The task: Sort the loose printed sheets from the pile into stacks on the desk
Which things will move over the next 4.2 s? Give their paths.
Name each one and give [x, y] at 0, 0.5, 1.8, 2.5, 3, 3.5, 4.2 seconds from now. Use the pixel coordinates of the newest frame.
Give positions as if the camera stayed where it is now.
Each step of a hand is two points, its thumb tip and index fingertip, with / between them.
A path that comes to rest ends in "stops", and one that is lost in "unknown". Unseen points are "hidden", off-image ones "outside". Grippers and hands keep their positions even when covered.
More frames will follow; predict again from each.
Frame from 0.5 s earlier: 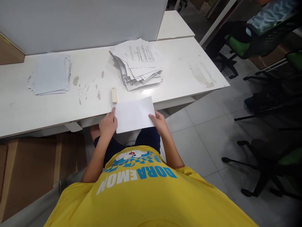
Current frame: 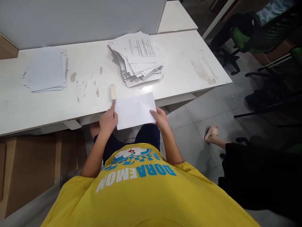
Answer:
white paper sheets, blank side: [136, 111] [134, 109] [132, 109] [150, 38] [135, 48] stops
left hand: [114, 113]/[113, 103] [112, 107]/[111, 104] [115, 106]/[114, 95] [117, 106]/[114, 95] [101, 101]/[90, 89] [63, 80]/[46, 83] [62, 81]/[54, 81]
right hand: [150, 110]/[148, 108] [149, 109]/[147, 108] [147, 106]/[145, 105] [158, 60]/[160, 57] [150, 70]/[153, 67] [150, 93]/[151, 86] [146, 98]/[143, 92]

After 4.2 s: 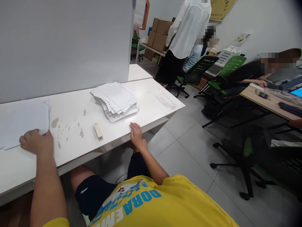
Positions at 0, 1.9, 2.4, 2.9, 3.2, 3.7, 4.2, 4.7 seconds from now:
printed sheets with tables: [25, 121] [36, 113] [32, 115] [24, 119] [21, 120] [22, 121] [21, 131] outside
left hand: [48, 130]/[37, 131] [47, 126]/[35, 124] [47, 126]/[34, 125] [49, 125]/[37, 125] [44, 128]/[39, 127] [18, 135]/[26, 134] [4, 143]/outside outside
right hand: [132, 130]/[128, 125] [132, 129]/[128, 124] [132, 129]/[128, 125] [132, 131]/[128, 126] [132, 132]/[128, 127] [133, 133]/[130, 129] [133, 133]/[130, 130] [129, 135]/[126, 132]

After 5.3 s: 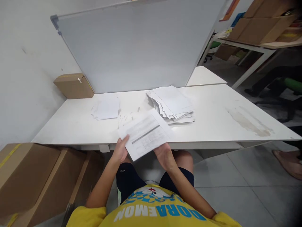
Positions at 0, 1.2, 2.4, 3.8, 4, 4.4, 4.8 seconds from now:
printed sheets with tables: [146, 134] [169, 130] [185, 146] [168, 147] [168, 147] [168, 147] [171, 146]
right hand: [169, 143]/[155, 134] [187, 142]/[186, 137] [192, 153]/[194, 147] [180, 140]/[179, 135] [180, 140]/[179, 136] [180, 140]/[179, 136] [182, 139]/[180, 134]

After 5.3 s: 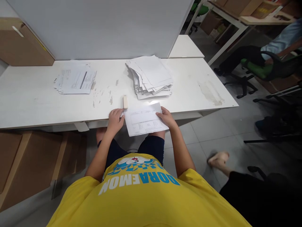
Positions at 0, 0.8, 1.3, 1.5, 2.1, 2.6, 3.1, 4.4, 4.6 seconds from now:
printed sheets with tables: [145, 119] [144, 118] [145, 120] [172, 83] [162, 59] [152, 74] stops
printed sheets with dark stripe: [78, 80] [78, 80] [78, 80] [78, 80] [78, 80] [78, 80] [79, 83] [109, 134] [113, 135]
left hand: [124, 115]/[125, 110] [121, 114]/[129, 105] [121, 114]/[128, 105] [120, 116]/[128, 104] [121, 118]/[129, 106] [90, 96]/[80, 88] [82, 91]/[83, 94] [92, 138]/[94, 136] [99, 138]/[101, 135]
right hand: [156, 113]/[155, 109] [155, 112]/[154, 108] [160, 116]/[158, 111] [179, 84]/[181, 77] [167, 66]/[171, 56] [163, 90]/[176, 85] [154, 134]/[156, 125] [120, 129]/[118, 125] [123, 131]/[123, 127]

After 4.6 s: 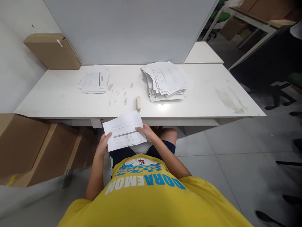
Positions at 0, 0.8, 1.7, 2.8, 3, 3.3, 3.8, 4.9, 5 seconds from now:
printed sheets with dark stripe: [125, 131] [151, 122] [158, 115] [166, 75] stops
printed sheets with dark stripe: [95, 80] [95, 80] [95, 80] [95, 80] [95, 80] [92, 76] [92, 75] [105, 96] [107, 98]
left hand: [113, 132]/[114, 130] [136, 125]/[129, 116] [139, 113]/[142, 103] [106, 89]/[98, 82] [101, 89]/[98, 85] [97, 88]/[97, 85] [92, 91]/[94, 89] [97, 101]/[95, 100] [99, 101]/[97, 101]
right hand: [135, 128]/[134, 125] [163, 119]/[162, 122] [170, 113]/[170, 114] [172, 82]/[184, 78] [183, 90]/[195, 87] [183, 102]/[191, 101] [148, 113]/[147, 112] [116, 103]/[118, 97] [117, 105]/[121, 99]

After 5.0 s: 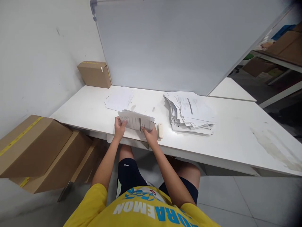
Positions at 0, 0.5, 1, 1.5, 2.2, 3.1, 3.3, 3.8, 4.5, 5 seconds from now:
printed sheets with dark stripe: [136, 120] [140, 143] [157, 178] [176, 174] [192, 173] [185, 157] [186, 158] [182, 155] [185, 153] [186, 152]
left hand: [127, 120]/[123, 119] [126, 135]/[127, 127] [130, 136]/[142, 130] [155, 156]/[158, 153] [166, 167]/[165, 154] [165, 148]/[163, 143] [163, 147]/[161, 143] [162, 145]/[158, 140] [161, 142]/[157, 133] [161, 141]/[158, 131]
right hand: [142, 127]/[145, 121] [152, 137]/[151, 131] [163, 162]/[157, 154] [183, 165]/[178, 153] [192, 181]/[184, 169] [194, 167]/[193, 158] [196, 165]/[199, 157] [188, 162]/[185, 156] [190, 161]/[193, 155] [191, 161]/[193, 154]

